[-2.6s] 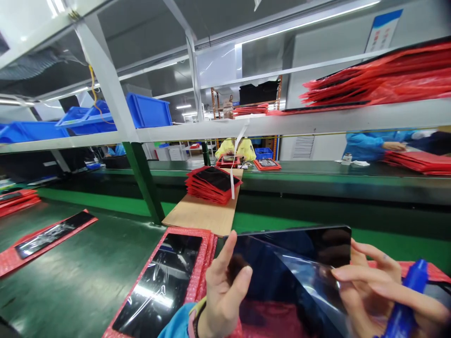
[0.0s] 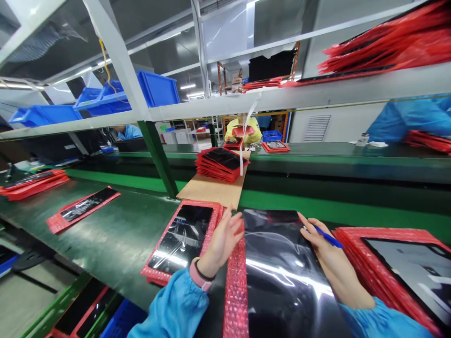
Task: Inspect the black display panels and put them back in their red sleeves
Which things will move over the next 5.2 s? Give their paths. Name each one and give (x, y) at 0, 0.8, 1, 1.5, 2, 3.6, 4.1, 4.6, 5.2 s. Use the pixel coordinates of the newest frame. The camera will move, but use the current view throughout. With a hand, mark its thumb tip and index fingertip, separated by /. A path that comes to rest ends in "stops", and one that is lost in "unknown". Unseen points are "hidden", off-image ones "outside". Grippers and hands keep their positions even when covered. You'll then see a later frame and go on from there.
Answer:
black display panel: (285, 277) (265, 284) (265, 284) (237, 274) (180, 246) (183, 242) stops
red bubble-wrap sleeve: (237, 286) (269, 289) (269, 286) (238, 279) (181, 249) (182, 242) stops
black display panel: hidden hidden hidden (290, 291) (290, 291) (272, 281) (269, 244) (269, 217) (271, 213)
blue pen: (326, 236) (314, 232) (314, 234) (331, 244) (335, 288) (361, 317) (385, 292) (414, 262) (353, 236)
left hand: (234, 213)/(238, 206) (240, 256)/(227, 260) (239, 251)/(228, 256) (223, 247)/(222, 230) (178, 229)/(179, 222) (257, 250)/(254, 241) (246, 217)/(245, 200) (240, 193)/(234, 175) (245, 192)/(238, 176)
right hand: (301, 228)/(308, 222) (305, 222)/(303, 219) (304, 224)/(302, 221) (318, 229)/(316, 223) (313, 260)/(291, 254) (303, 287)/(297, 273) unknown

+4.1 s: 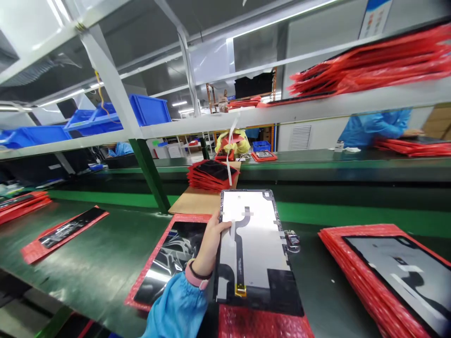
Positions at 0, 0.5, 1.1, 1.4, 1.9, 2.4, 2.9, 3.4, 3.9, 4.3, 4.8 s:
black display panel: (255, 248) (251, 221) (254, 217) (253, 217) (265, 198) (276, 209) (291, 206) (292, 205) (298, 204) (245, 197) (240, 197)
blue pen: (350, 279) (364, 247) (322, 231) (327, 220) (315, 209) (334, 233) (362, 244) (353, 243) (367, 253) (313, 236) (314, 244)
left hand: (233, 223)/(232, 207) (224, 200)/(219, 184) (230, 199)/(223, 185) (231, 198)/(228, 186) (245, 214)/(260, 202) (275, 252)/(283, 252) (231, 192)/(235, 194) (285, 263)/(296, 249) (234, 194)/(235, 199) (204, 196)/(206, 194) (190, 195)/(193, 193)

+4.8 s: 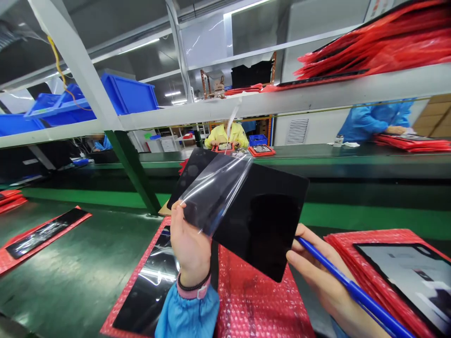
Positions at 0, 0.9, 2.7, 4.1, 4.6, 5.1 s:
black display panel: (243, 208) (252, 239) (307, 267) (296, 269) (295, 273) (295, 272)
blue pen: (352, 286) (381, 285) (422, 284) (382, 242) (368, 235) (349, 234)
left hand: (179, 205)/(183, 202) (188, 210)/(199, 211) (268, 266)/(211, 223) (240, 226)/(245, 200) (252, 232)/(245, 205) (243, 222)/(246, 201)
right hand: (286, 248)/(281, 238) (294, 241)/(289, 256) (335, 243)/(381, 264) (331, 213)/(347, 213) (317, 214)/(329, 210) (298, 216)/(311, 203)

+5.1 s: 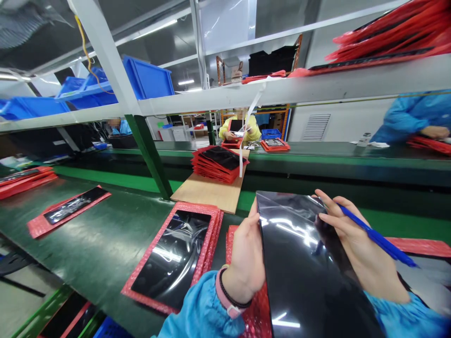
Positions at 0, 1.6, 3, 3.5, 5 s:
black display panel: (310, 268) (356, 272) (349, 298) (315, 328) (271, 312)
blue pen: (377, 237) outside (416, 247) (334, 249) (307, 305)
left hand: (259, 213)/(262, 193) (329, 313)/(333, 235) (325, 288)/(295, 218) (272, 283)/(258, 242) (240, 268)/(231, 268)
right hand: (318, 213)/(334, 201) (379, 212)/(399, 212) (348, 217)/(374, 204) (309, 230)/(312, 224) (280, 273)/(275, 259)

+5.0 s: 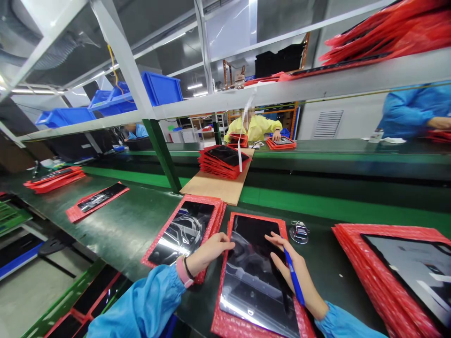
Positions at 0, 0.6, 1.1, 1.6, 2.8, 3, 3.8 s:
black display panel: (257, 272) (256, 270) (184, 229) (184, 226) stops
red bubble-wrap sleeve: (257, 274) (257, 275) (183, 236) (184, 231) (185, 226) stops
black display panel: hidden hidden (261, 274) (261, 274) (259, 274) (260, 271) (269, 229)
blue pen: (293, 276) (301, 278) (322, 284) (324, 292) (317, 289) (318, 290) (389, 277)
left hand: (236, 245)/(229, 246) (245, 231)/(243, 224) (185, 206)/(189, 196) (190, 196)/(189, 192) (238, 233)/(238, 232) (246, 226)/(247, 228) (249, 199)/(246, 185)
right hand: (271, 251)/(268, 240) (275, 249)/(272, 238) (294, 249)/(288, 244) (284, 260)/(283, 266) (281, 269)/(292, 290) (283, 268)/(292, 288) (324, 233)/(307, 224)

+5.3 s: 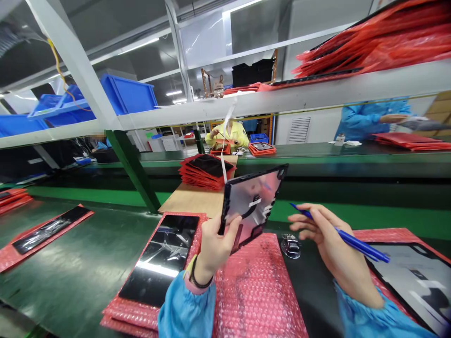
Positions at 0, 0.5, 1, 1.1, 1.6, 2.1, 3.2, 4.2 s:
black display panel: (252, 207) (275, 228) (290, 219) (296, 220) (276, 221) (234, 202) (238, 223) (260, 243)
blue pen: (342, 235) (350, 246) (357, 262) (365, 264) (349, 262) (306, 259) (363, 277) (315, 252)
left hand: (237, 218)/(241, 214) (262, 245)/(290, 238) (256, 237)/(263, 240) (244, 222)/(246, 227) (218, 202)/(219, 201) (188, 209)/(193, 207) (189, 203)/(190, 209) (210, 219)/(224, 223)
right hand: (309, 207)/(299, 209) (332, 227)/(291, 223) (340, 252)/(292, 221) (350, 255)/(295, 223) (329, 243)/(290, 214) (271, 248)/(282, 201) (304, 245)/(296, 251) (275, 256)/(307, 211)

